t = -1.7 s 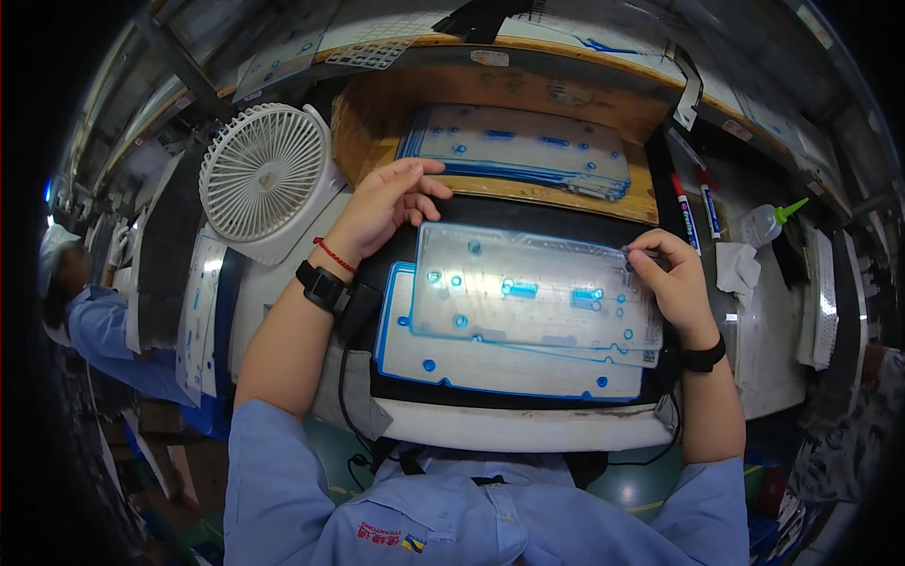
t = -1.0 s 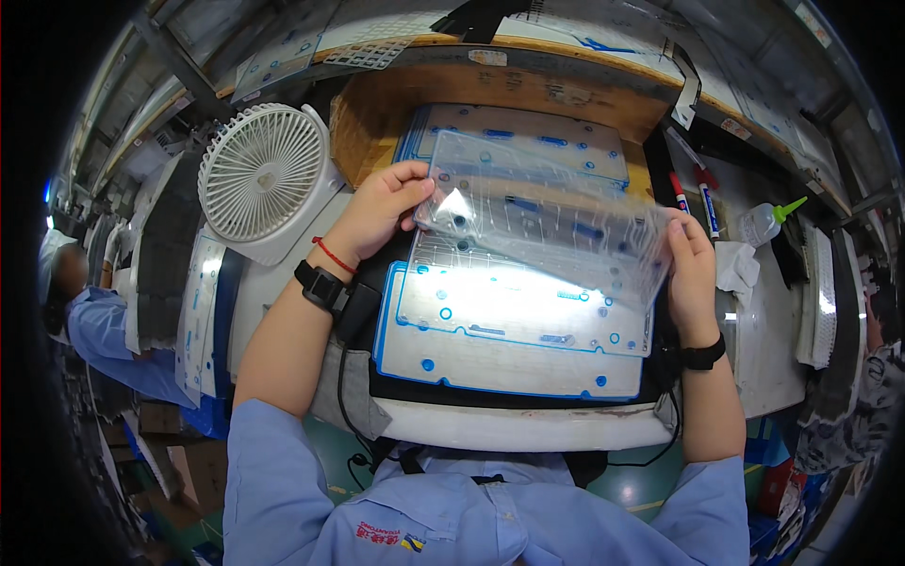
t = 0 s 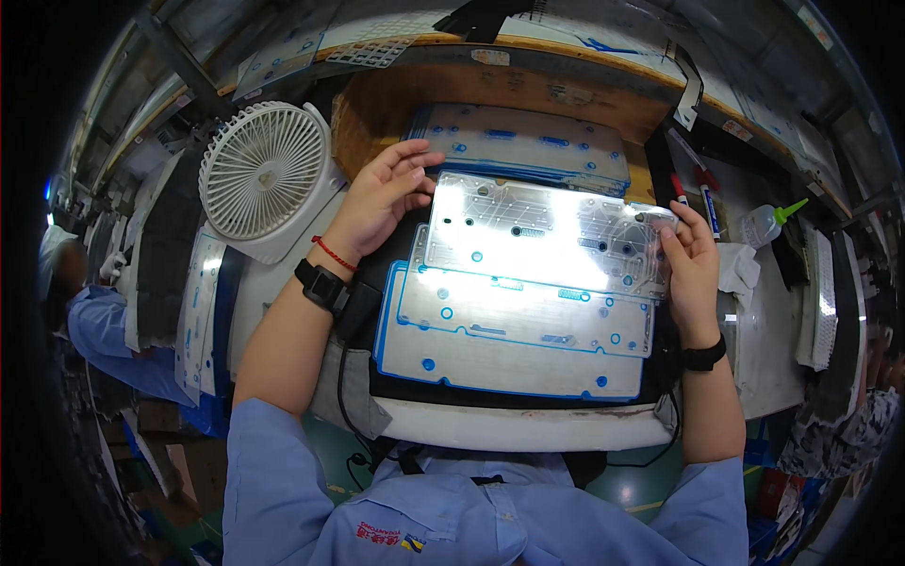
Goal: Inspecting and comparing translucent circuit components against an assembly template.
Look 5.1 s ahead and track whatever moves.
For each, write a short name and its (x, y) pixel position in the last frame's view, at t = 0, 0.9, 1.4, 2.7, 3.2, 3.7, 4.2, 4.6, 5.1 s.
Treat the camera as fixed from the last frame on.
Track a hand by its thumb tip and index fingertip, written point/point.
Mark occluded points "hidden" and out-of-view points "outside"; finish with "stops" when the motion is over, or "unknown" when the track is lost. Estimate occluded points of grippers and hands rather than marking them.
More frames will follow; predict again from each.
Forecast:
translucent circuit sheet: (546, 233) (545, 204) (522, 142) (522, 142) (522, 142) hidden hidden hidden hidden
translucent circuit sheet: (526, 294) (526, 294) (526, 294) (543, 194) (547, 215) (535, 159) (519, 139) stops
translucent circuit sheet: (509, 351) (509, 351) (509, 351) (509, 351) (509, 351) (509, 351) (512, 330) (530, 309) (536, 267)
left hand: (416, 169)/(429, 148) (425, 172)/(439, 178) (409, 159)/(414, 143) (415, 167)/(424, 159) (425, 169)/(440, 158) (410, 160)/(426, 155) (412, 163)/(422, 148) (419, 169)/(437, 163) (427, 175)/(452, 177)
right hand: (667, 230)/(669, 205) (673, 229)/(679, 203) (635, 247)/(628, 236) (684, 224)/(671, 222) (667, 231)/(669, 205) (671, 228)/(669, 203) (606, 315)/(603, 284) (621, 277)/(618, 258) (644, 244)/(641, 236)

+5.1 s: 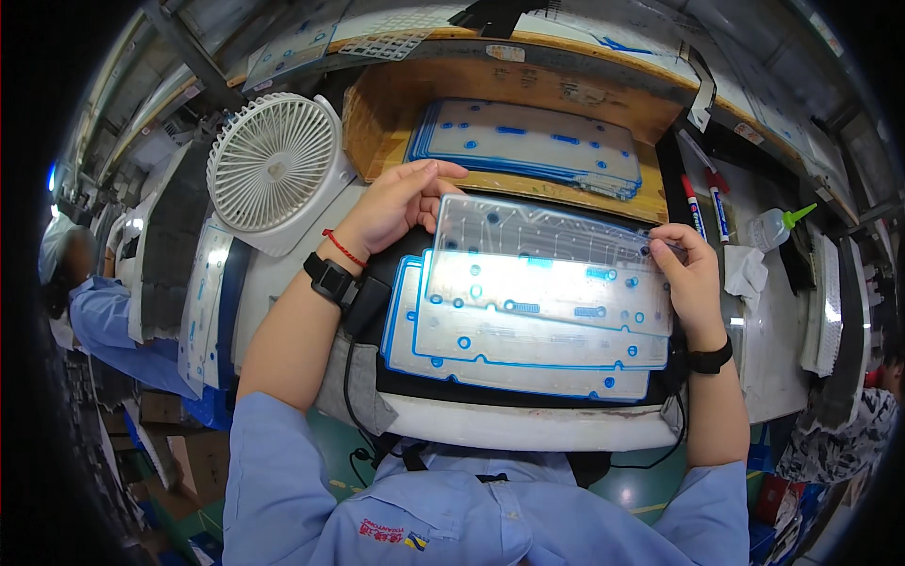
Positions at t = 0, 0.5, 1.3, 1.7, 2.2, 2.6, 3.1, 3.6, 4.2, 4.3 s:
translucent circuit sheet: (547, 265) (554, 216) (555, 208) (557, 214) (558, 211) (552, 192) (534, 140) stops
translucent circuit sheet: (540, 318) (540, 318) (540, 318) (540, 318) (540, 318) (540, 318) (540, 318) (543, 303) (550, 264) (550, 256)
left hand: (438, 169)/(464, 173) (445, 181)/(458, 179) (431, 173)/(446, 163) (445, 183)/(460, 172) (449, 187)/(456, 191) (435, 164)/(445, 171) (425, 157)/(434, 142) (434, 168)/(449, 160) (441, 175)/(466, 173) (442, 176)/(467, 176)
right hand: (655, 244)/(652, 237) (683, 224)/(672, 223) (684, 230)/(681, 209) (682, 231)/(683, 206) (682, 231)/(685, 206) (684, 231)/(685, 204) (639, 263)/(634, 252) (636, 271)/(633, 261) (653, 250)/(649, 245) (654, 247)/(650, 242)

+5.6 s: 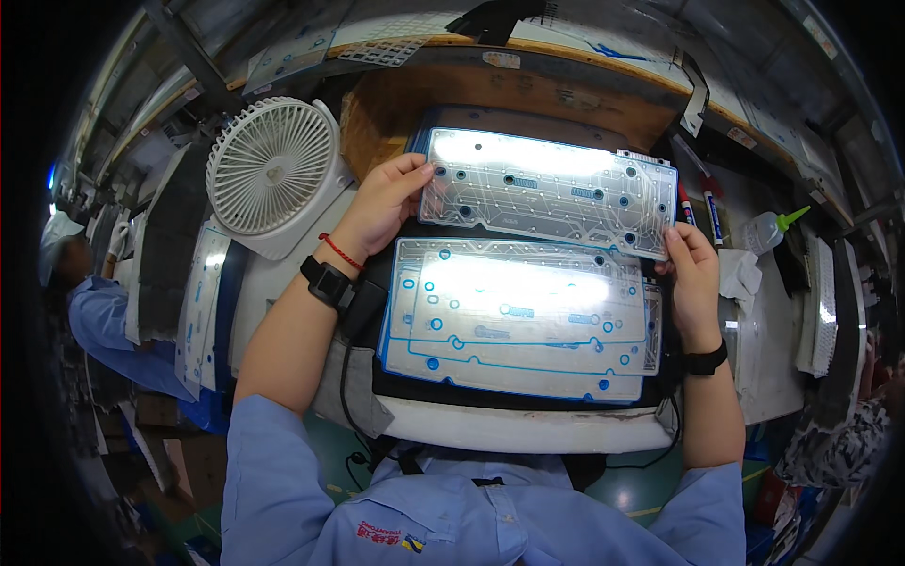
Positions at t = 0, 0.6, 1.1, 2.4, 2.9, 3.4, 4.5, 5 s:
translucent circuit sheet: (546, 191) (555, 183) (549, 207) (528, 137) stops
translucent circuit sheet: (520, 293) (520, 293) (520, 293) (528, 283) (547, 230) (545, 202) (543, 206) (548, 199)
left hand: (426, 166)/(439, 172) (422, 165)/(436, 174) (433, 168)/(445, 155) (419, 159)/(415, 144) (443, 187)/(455, 192) (430, 166)/(446, 171) (428, 171)/(442, 162) (429, 167)/(449, 154)
right hand: (671, 232)/(659, 232) (680, 234)/(667, 229) (670, 239)/(673, 206) (644, 250)/(639, 248) (673, 230)/(664, 227) (666, 233)/(653, 228) (680, 231)/(671, 226) (663, 240)/(659, 216)

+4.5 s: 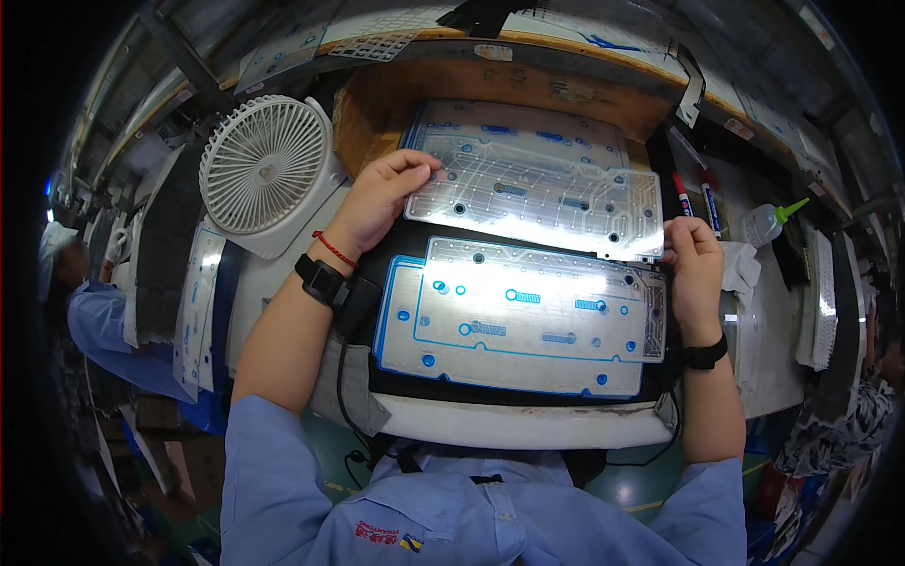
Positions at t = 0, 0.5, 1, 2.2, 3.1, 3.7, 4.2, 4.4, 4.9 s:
translucent circuit sheet: (536, 198) (542, 191) (547, 189) (522, 134) (522, 134) (522, 134) hidden hidden hidden
translucent circuit sheet: (540, 299) (540, 299) (540, 299) (548, 249) (551, 181) (543, 200) (520, 144) (522, 136) (522, 136)
translucent circuit sheet: (509, 355) (509, 355) (509, 355) (509, 355) (509, 355) (509, 355) (509, 355) (509, 355) (523, 320)
left hand: (421, 167)/(435, 157) (422, 162)/(443, 148) (428, 169)/(444, 171) (445, 196)/(455, 196) (412, 155)/(421, 162) (422, 163)/(435, 152) (407, 152)/(420, 143) (408, 152)/(411, 137) (411, 155)/(421, 140)
right hand: (677, 223)/(668, 219) (660, 232)/(656, 209) (668, 226)/(663, 213) (647, 238)/(642, 239) (685, 225)/(669, 228) (665, 230)/(676, 194) (667, 227)/(672, 196) (636, 259)/(633, 225) (612, 292)/(614, 274)

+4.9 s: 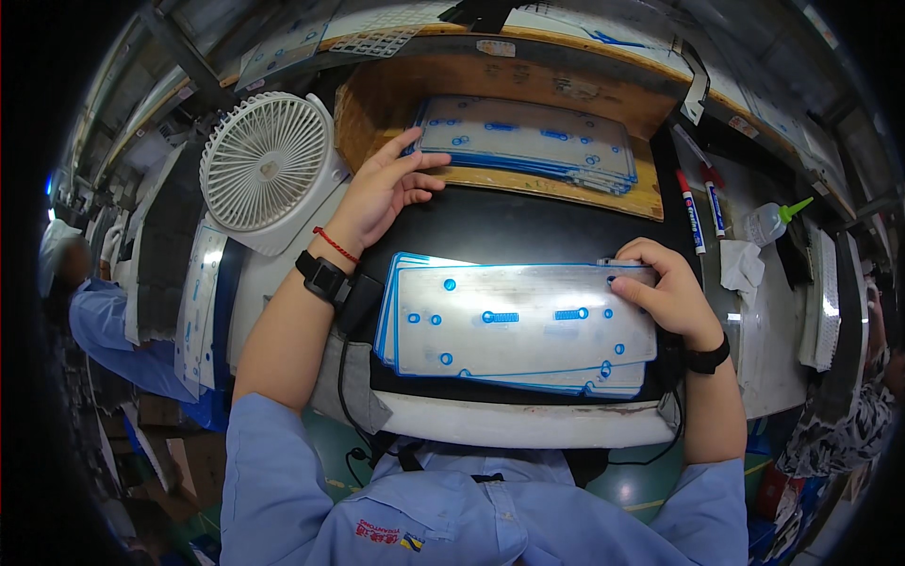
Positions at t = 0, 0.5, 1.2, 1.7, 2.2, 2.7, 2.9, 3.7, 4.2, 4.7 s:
translucent circuit sheet: (526, 318) (534, 301) (546, 219) (557, 174) (549, 218) (550, 211) (548, 201) (527, 135) stops
translucent circuit sheet: hidden (532, 308) (536, 304) (536, 304) (536, 304) (536, 304) (536, 304) (536, 304) (538, 282) (538, 263)
left hand: (414, 151)/(424, 136) (426, 161)/(450, 161) (439, 179)/(453, 182) (426, 164)/(438, 158) (432, 165)/(444, 140) (445, 180)/(455, 191) (436, 168)/(448, 178) (413, 147)/(423, 136) (424, 160)/(441, 150) (444, 195)/(456, 183)
right hand: (616, 290)/(618, 272) (629, 265)/(628, 247) (670, 222)/(661, 215) (684, 221)/(671, 217) (672, 225)/(674, 197) (677, 226)/(679, 204) (678, 224)/(683, 200) (658, 230)/(653, 214) (634, 257)/(635, 254) (641, 246)/(637, 239)

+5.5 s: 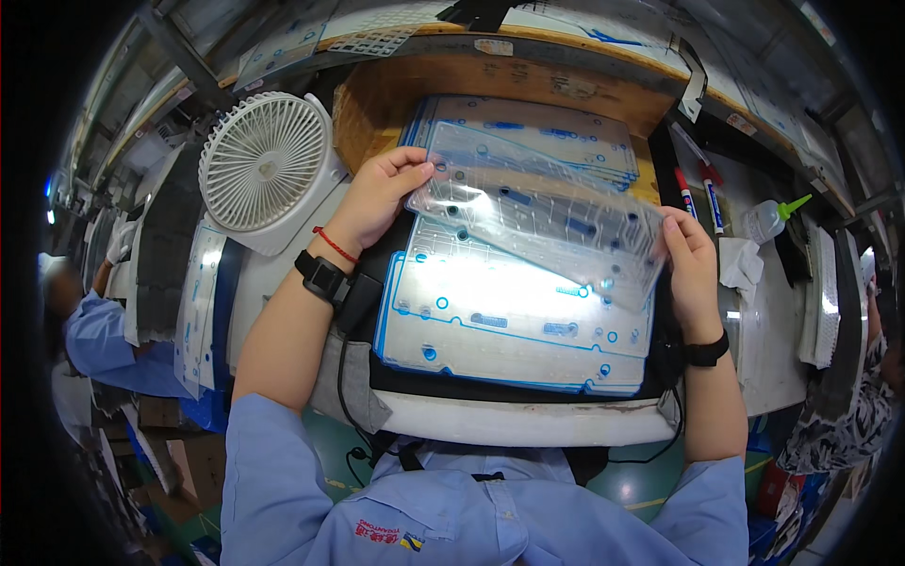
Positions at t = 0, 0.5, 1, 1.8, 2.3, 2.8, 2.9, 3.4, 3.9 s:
translucent circuit sheet: (540, 215) (550, 202) (548, 205) (529, 129) (529, 129) (529, 129) (529, 129) (529, 129) hidden
translucent circuit sheet: (525, 286) (525, 286) (525, 286) (526, 283) (548, 231) (547, 183) (553, 175) (545, 196) (538, 158)
left hand: (427, 167)/(438, 162) (421, 164)/(428, 155) (436, 172)/(450, 166) (415, 151)/(418, 133) (443, 179)/(456, 183) (422, 154)/(438, 158) (417, 154)/(435, 161) (427, 165)/(437, 144) (416, 152)/(433, 152)
right hand: (667, 220)/(655, 214) (684, 216)/(671, 212) (671, 224)/(674, 198) (629, 256)/(624, 254) (659, 227)/(652, 226) (671, 222)/(658, 227) (679, 221)/(664, 224) (668, 226)/(672, 196) (673, 223)/(676, 195)

